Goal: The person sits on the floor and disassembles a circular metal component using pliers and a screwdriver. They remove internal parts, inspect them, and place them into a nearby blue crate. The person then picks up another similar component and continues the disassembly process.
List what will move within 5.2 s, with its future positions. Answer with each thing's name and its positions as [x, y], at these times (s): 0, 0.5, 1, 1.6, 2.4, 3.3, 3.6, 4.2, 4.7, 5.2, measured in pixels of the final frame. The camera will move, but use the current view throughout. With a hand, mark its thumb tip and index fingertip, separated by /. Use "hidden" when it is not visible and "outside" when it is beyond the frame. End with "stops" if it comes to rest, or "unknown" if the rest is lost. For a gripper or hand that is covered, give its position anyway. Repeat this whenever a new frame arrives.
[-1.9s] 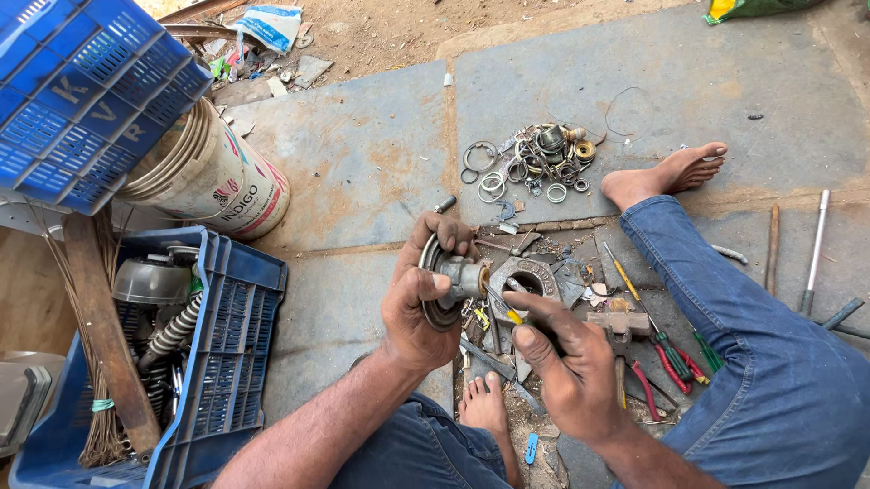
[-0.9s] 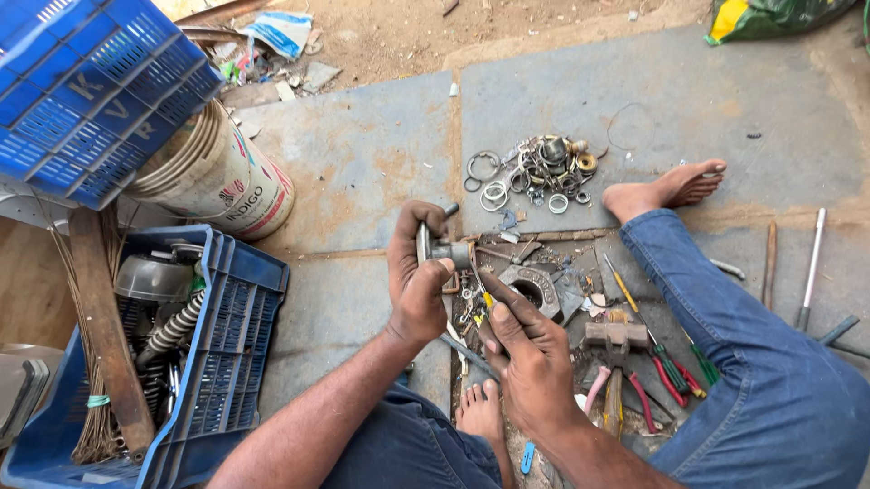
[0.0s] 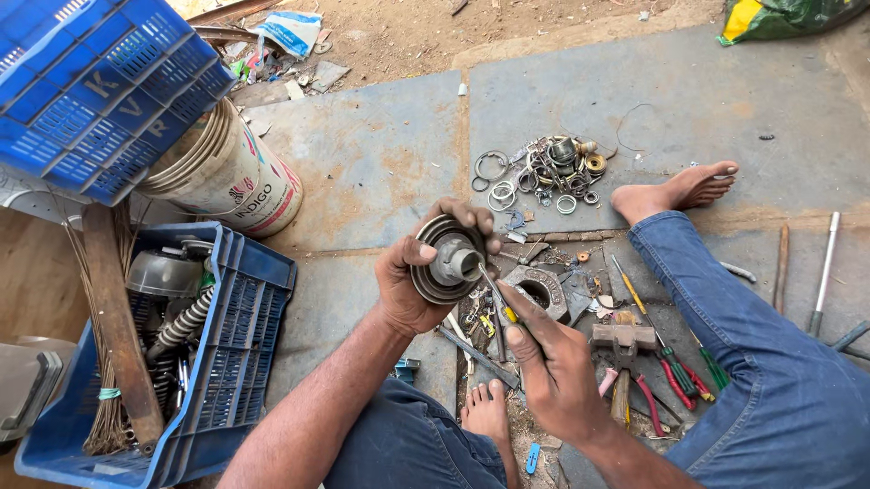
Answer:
round metal housing with central tube: [450, 259] [454, 266] [461, 261] [483, 275] [511, 278] [515, 278] [512, 277] [515, 281] [521, 284] [520, 287]
small screwdriver with green and yellow handle: [510, 314] [521, 326] [527, 344] [546, 359] [542, 363] [540, 364] [539, 364] [585, 334] [590, 323] [579, 330]
left hand: [425, 251]/[462, 221] [428, 255]/[492, 207] [438, 219]/[485, 210] [482, 271]/[498, 236] [496, 264]/[526, 226] [509, 276]/[530, 228] [504, 273]/[528, 225] [502, 263]/[526, 231] [510, 278]/[534, 234] [522, 325]/[540, 240]
right hand: [510, 329]/[502, 284] [520, 344]/[514, 301] [528, 363]/[523, 328] [549, 369]/[547, 358] [544, 368]/[543, 358] [541, 370]/[540, 361] [540, 371]/[540, 362] [579, 346]/[572, 344] [585, 338]/[588, 299] [578, 347]/[579, 309]

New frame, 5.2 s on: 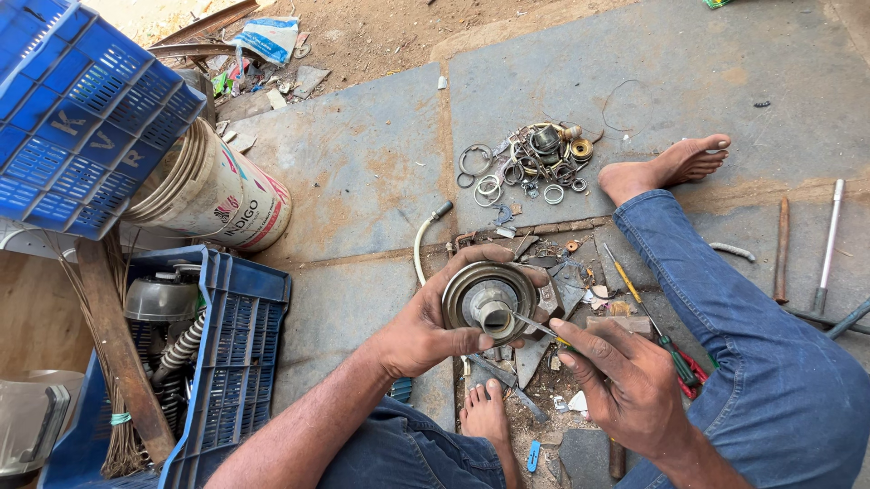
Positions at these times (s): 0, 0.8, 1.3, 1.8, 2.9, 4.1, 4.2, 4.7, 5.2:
round metal housing with central tube: [491, 304] [494, 302] [496, 301] [497, 303] [485, 305] [464, 321] [461, 318] [453, 310] [444, 304]
small screwdriver with green and yellow handle: [561, 341] [566, 337] [563, 336] [560, 341] [518, 376] [494, 385] [491, 385] [480, 380] [474, 364]
left hand: [493, 345]/[510, 252] [495, 347]/[511, 248] [495, 354]/[508, 245] [498, 359]/[512, 251] [490, 344]/[497, 261] [454, 282]/[464, 285] [448, 281]/[459, 281] [432, 277]/[441, 274] [422, 275]/[436, 262]
right hand: [563, 358]/[558, 319] [569, 356]/[559, 318] [567, 356]/[556, 319] [570, 356]/[554, 323] [525, 392]/[515, 359] [506, 393]/[487, 391] [503, 392]/[482, 390] [493, 389]/[469, 385] [490, 371]/[468, 382]

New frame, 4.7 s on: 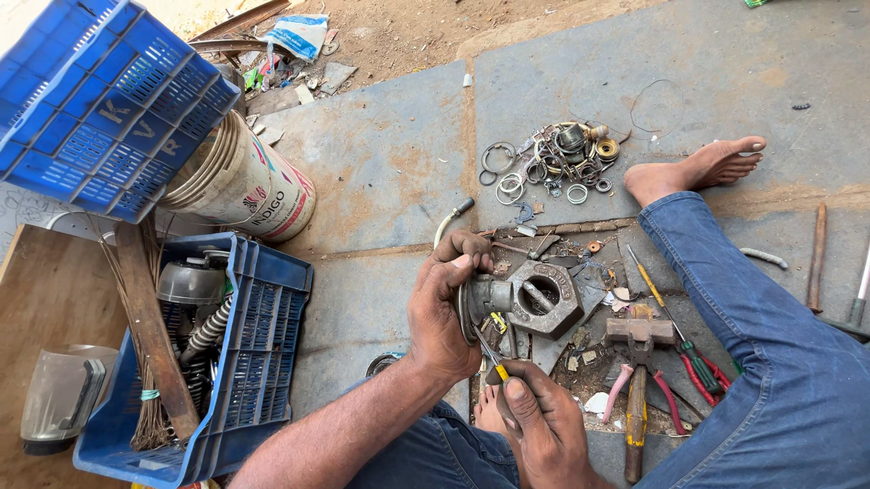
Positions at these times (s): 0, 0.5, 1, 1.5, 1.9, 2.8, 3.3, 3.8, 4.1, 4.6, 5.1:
round metal housing with central tube: [483, 297] [474, 291] [475, 285] [455, 286] [458, 296] [469, 293] [498, 304] [535, 281] [529, 290] stops
small screwdriver with green and yellow handle: [502, 371] [498, 354] [497, 354] [512, 379] [510, 375] [518, 363] [559, 305] [585, 307] [574, 323] [569, 329] [576, 325]
left hand: [463, 264]/[471, 261] [454, 261]/[468, 250] [452, 264]/[478, 245] [417, 251]/[498, 219] [417, 262]/[505, 239] [433, 253]/[487, 245] [466, 270]/[504, 247] [533, 308]/[519, 233] [528, 313]/[528, 230] [525, 317]/[525, 234] [536, 316]/[523, 236]
right hand: [515, 380]/[490, 375] [513, 362]/[491, 372] [513, 361]/[494, 367] [517, 392]/[499, 379] [515, 388]/[502, 374] [524, 375]/[515, 362] [551, 320]/[536, 313] [552, 318]/[561, 308] [537, 332]/[557, 311] [535, 336]/[562, 312] [546, 330]/[566, 309]

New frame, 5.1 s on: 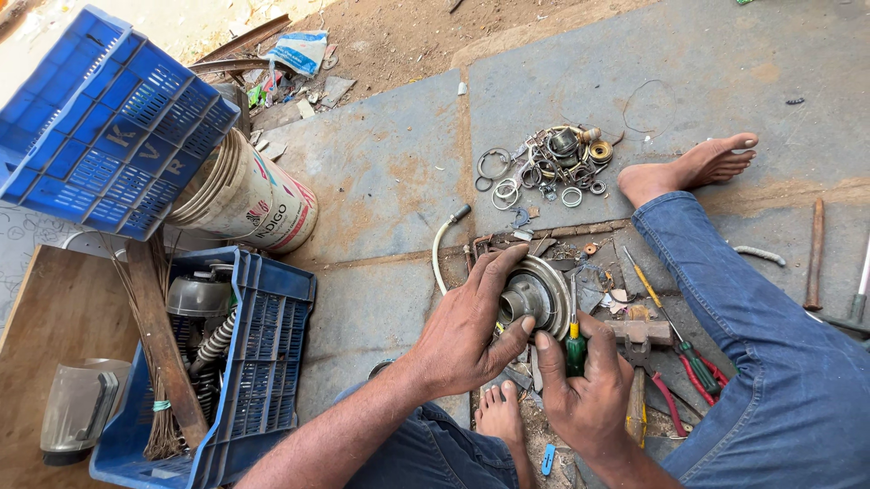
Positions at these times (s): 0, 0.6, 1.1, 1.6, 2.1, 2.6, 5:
round metal housing with central tube: [530, 300] [545, 296] [549, 299] [548, 299] [542, 309] [542, 307] [492, 225]
small screwdriver with green and yellow handle: [574, 330] [597, 313] [598, 310] [600, 309] [594, 309] [599, 313] hidden
left hand: [532, 321]/[518, 242] [533, 337]/[527, 241] [539, 342]/[534, 249] [540, 353]/[534, 247] [540, 372]/[539, 249] [536, 365]/[535, 248] [482, 228]/[480, 207]
right hand: [544, 335]/[563, 314] [571, 324]/[571, 310] [580, 324]/[575, 307] stops

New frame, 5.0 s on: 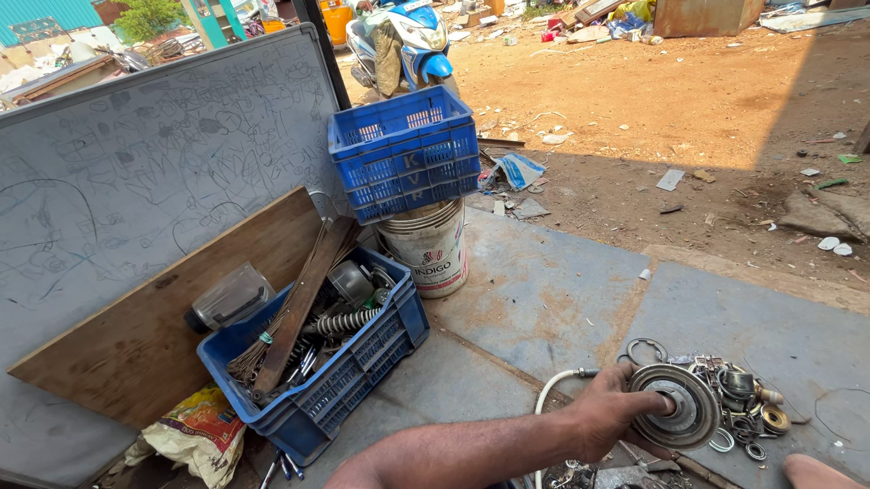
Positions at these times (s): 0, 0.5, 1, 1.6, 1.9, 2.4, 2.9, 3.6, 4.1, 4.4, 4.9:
round metal housing with central tube: [672, 405] [648, 397] [679, 423] [675, 409] [659, 409] [654, 413] [644, 424] [650, 442] [642, 441] [641, 440] [647, 412]
pliers with red and pink handles: outside outside outside outside outside outside [776, 463] outside outside outside outside
left hand: [666, 402]/[663, 382] [650, 394]/[637, 379] [692, 427]/[697, 397] [687, 421]/[691, 376] [664, 400]/[678, 374] [648, 371]/[662, 375] [639, 366]/[672, 391] [668, 413]/[694, 432] [657, 414]/[684, 429] [659, 426]/[687, 427] [663, 428]/[694, 394]

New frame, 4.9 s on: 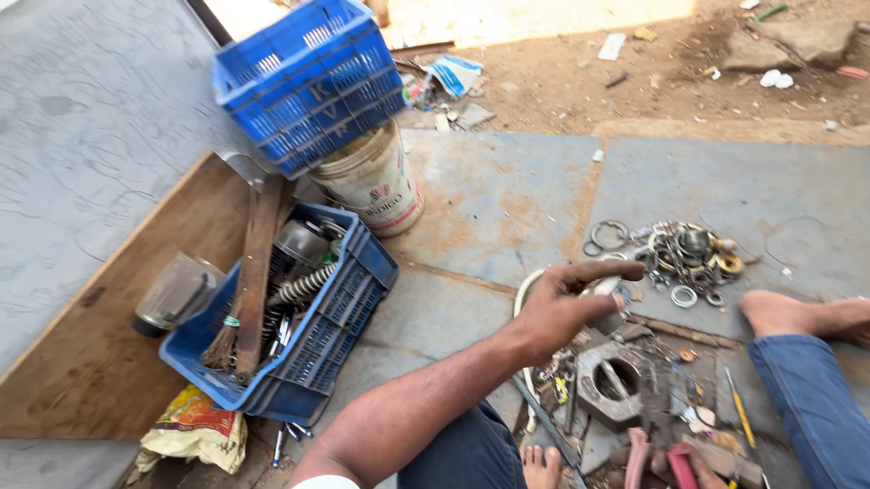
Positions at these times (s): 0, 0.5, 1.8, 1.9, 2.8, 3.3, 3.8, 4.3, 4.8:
round metal housing with central tube: [602, 299] [586, 292] [590, 306] [593, 306] [608, 320] [614, 313] [613, 318] [605, 307] [583, 299]
pliers with red and pink handles: [658, 441] [684, 414] [628, 417] [624, 418] [641, 412] [645, 392] [645, 393] [639, 397] [672, 425]
left hand: [620, 310]/[643, 267] [578, 252]/[615, 247] [575, 251]/[626, 270] [576, 251]/[628, 272] [615, 294]/[633, 295] [629, 306]/[626, 291] [638, 298]/[623, 297] [618, 284]/[603, 280] [582, 255]/[590, 273]
right hand: [658, 482]/[660, 440] [676, 488]/[672, 446] outside/[627, 437] [640, 488]/[621, 433] [637, 461]/[630, 414] [648, 451]/[661, 395] [646, 450]/[659, 394] [637, 449]/[639, 413] [664, 457]/[680, 462]

